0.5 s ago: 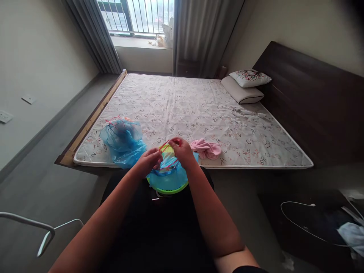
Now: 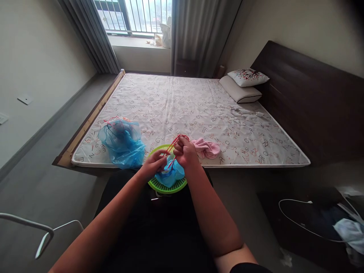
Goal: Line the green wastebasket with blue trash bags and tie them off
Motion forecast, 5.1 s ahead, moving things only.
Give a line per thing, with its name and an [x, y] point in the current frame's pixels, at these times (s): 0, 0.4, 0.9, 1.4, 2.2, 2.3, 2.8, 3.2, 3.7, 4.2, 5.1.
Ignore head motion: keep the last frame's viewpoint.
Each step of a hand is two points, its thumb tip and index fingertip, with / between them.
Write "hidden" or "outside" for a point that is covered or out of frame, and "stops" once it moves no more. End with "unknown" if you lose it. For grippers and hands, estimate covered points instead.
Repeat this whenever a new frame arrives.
left hand: [168, 157]/[170, 153] [171, 157]/[174, 156] [174, 161]/[173, 168] [166, 155]/[167, 159] [161, 152]/[161, 156] [160, 152]/[160, 157] [165, 157]/[165, 162] [163, 155]/[163, 160] [163, 154]/[163, 158] [155, 152]/[159, 151] [162, 155]/[163, 158]
right hand: [178, 134]/[184, 141] [183, 131]/[181, 139] [167, 144]/[160, 149] [173, 149]/[172, 150] [171, 153]/[169, 153] [172, 153]/[171, 146] [167, 152]/[165, 154] [169, 153]/[161, 147] [167, 154]/[168, 157] [165, 162]/[166, 165] [162, 154]/[161, 149]

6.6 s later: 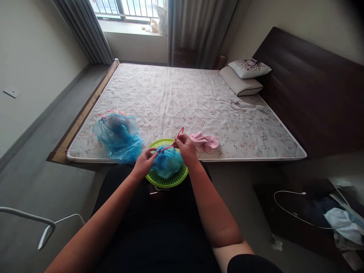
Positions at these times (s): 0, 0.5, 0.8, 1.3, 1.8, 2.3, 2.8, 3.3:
green plastic wastebasket: [166, 165] [166, 165] [166, 165] [166, 165] [166, 165] [166, 164] [162, 174] [167, 163]
blue drawstring trash bag: [167, 163] [169, 162] [169, 163] [169, 163] [168, 160] [164, 165] [159, 145] [140, 99]
left hand: [159, 153]/[158, 151] [143, 151]/[144, 152] [153, 155]/[153, 152] [161, 162]/[157, 160] [144, 151]/[139, 150] [144, 155]/[140, 151] [151, 164]/[149, 159] [153, 164]/[152, 162]
right hand: [175, 137]/[178, 139] [196, 132]/[199, 135] [194, 133]/[197, 135] [191, 134]/[194, 136] [189, 134]/[193, 137] [172, 168]/[170, 166] [159, 103]/[161, 108] [150, 78]/[149, 74]

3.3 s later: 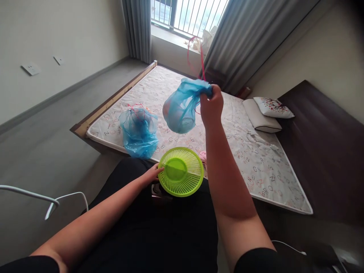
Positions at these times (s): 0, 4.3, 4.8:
green plastic wastebasket: [180, 171] [194, 149] [194, 149]
blue drawstring trash bag: [183, 107] [167, 125] [167, 125]
blue drawstring trash bag: [139, 133] [146, 142] [165, 184]
left hand: [167, 167]/[164, 165] [155, 155]/[156, 152] [158, 169]/[156, 174]
right hand: [202, 94]/[201, 90] [184, 175]/[182, 175] [170, 177]/[172, 167]

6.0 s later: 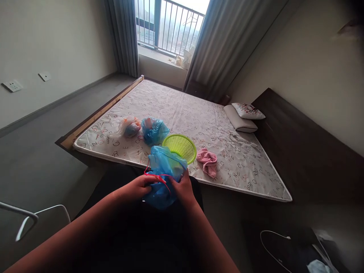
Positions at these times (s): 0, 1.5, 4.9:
blue drawstring trash bag: [164, 176] [171, 177] [179, 150]
right hand: [169, 177]/[177, 165] [198, 175]/[201, 167] [204, 155]/[204, 155]

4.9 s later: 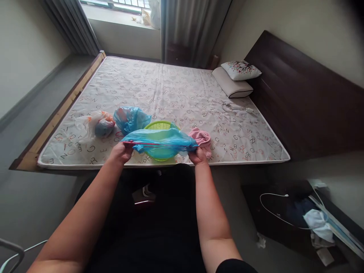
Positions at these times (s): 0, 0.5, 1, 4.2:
blue drawstring trash bag: [160, 142] [161, 152] [159, 146] [157, 145]
left hand: [130, 141]/[127, 139] [132, 146]/[126, 151] [132, 149]/[128, 147] [134, 165]/[134, 165]
right hand: [192, 140]/[191, 140] [188, 146]/[187, 145] [187, 142]/[188, 139] [151, 148]/[153, 149]

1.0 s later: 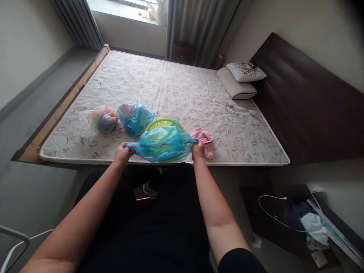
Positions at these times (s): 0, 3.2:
left hand: [136, 146]/[132, 144] [137, 161]/[136, 162]
right hand: [191, 141]/[192, 138] [154, 146]/[156, 147]

